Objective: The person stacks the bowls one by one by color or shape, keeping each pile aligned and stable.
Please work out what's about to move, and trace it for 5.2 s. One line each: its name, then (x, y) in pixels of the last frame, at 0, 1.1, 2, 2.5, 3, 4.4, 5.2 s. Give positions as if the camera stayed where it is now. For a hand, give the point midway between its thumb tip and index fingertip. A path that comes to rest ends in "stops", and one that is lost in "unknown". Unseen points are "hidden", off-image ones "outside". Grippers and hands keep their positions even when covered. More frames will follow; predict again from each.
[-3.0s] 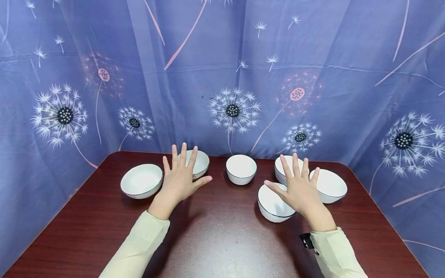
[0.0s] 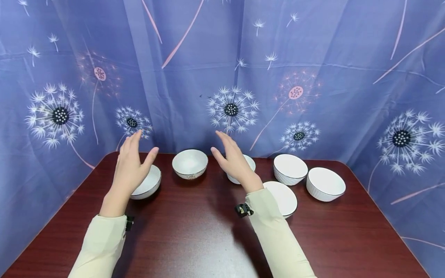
shallow white patterned bowl: (190, 164) (190, 164) (190, 164) (190, 165) (190, 164) (194, 168) (196, 174)
left hand: (151, 140) (117, 162) (124, 175) (123, 180) stops
right hand: (216, 140) (207, 153) (206, 161) (206, 162) (207, 164) (212, 164) (216, 169)

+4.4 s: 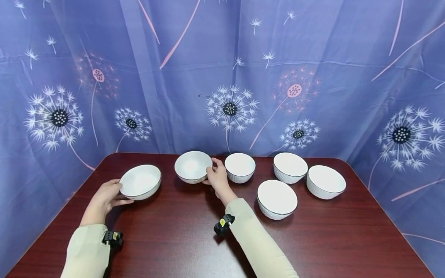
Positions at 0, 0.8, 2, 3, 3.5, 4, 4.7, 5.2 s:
shallow white patterned bowl: (140, 182) (141, 182) (141, 183) (141, 183) (140, 182) (143, 182) (156, 172) (168, 168)
shallow white patterned bowl: (193, 168) (196, 174) (203, 190) stops
left hand: (124, 184) (124, 184) (124, 183) (124, 183) (123, 183) (127, 183) (140, 171) (154, 165)
right hand: (212, 163) (216, 169) (223, 184) (224, 186) (217, 183) (215, 188) stops

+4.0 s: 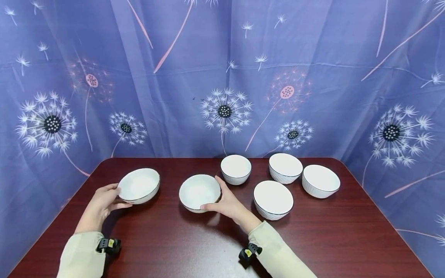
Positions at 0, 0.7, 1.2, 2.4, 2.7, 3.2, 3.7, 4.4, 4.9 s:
shallow white patterned bowl: (139, 186) (152, 176) (164, 171) (191, 176) (196, 179) (199, 185) (201, 187) stops
shallow white patterned bowl: (200, 193) (200, 194) (200, 194) (198, 198) (200, 202) (200, 207) stops
left hand: (122, 188) (136, 176) (149, 169) (178, 172) (181, 174) (185, 177) (187, 178) stops

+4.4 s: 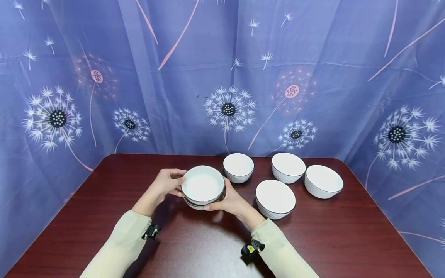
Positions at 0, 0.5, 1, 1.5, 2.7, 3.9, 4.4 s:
left hand: (189, 177) (188, 177) (188, 177) (188, 178) (196, 166) (228, 161) (246, 176)
right hand: (214, 190) (214, 189) (215, 189) (215, 190) (233, 179) (288, 159) (302, 158)

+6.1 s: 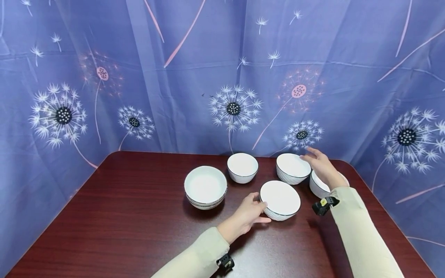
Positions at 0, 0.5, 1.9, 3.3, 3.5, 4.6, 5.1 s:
white ribbed bowl with dark rim: (280, 201) (280, 200) (278, 200) (261, 197) stops
white ribbed bowl with dark rim: (293, 168) (289, 168) (284, 169) stops
left hand: (266, 199) (268, 197) (263, 195) (247, 193) (247, 194) (248, 193) (252, 194)
right hand: (306, 151) (302, 154) (299, 163) stops

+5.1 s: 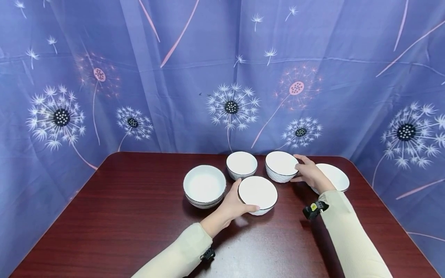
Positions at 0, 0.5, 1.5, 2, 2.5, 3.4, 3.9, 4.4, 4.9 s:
white ribbed bowl with dark rim: (258, 195) (257, 196) (257, 196) (257, 196) (258, 196) (258, 196) (258, 200) (259, 206) (260, 209)
white ribbed bowl with dark rim: (282, 167) (282, 167) (284, 163) (283, 161) (279, 163) (271, 171) (264, 177) (260, 181) (258, 186)
right hand: (298, 162) (298, 162) (302, 158) (300, 156) (297, 157) (288, 164) (282, 169) (278, 173) (276, 176)

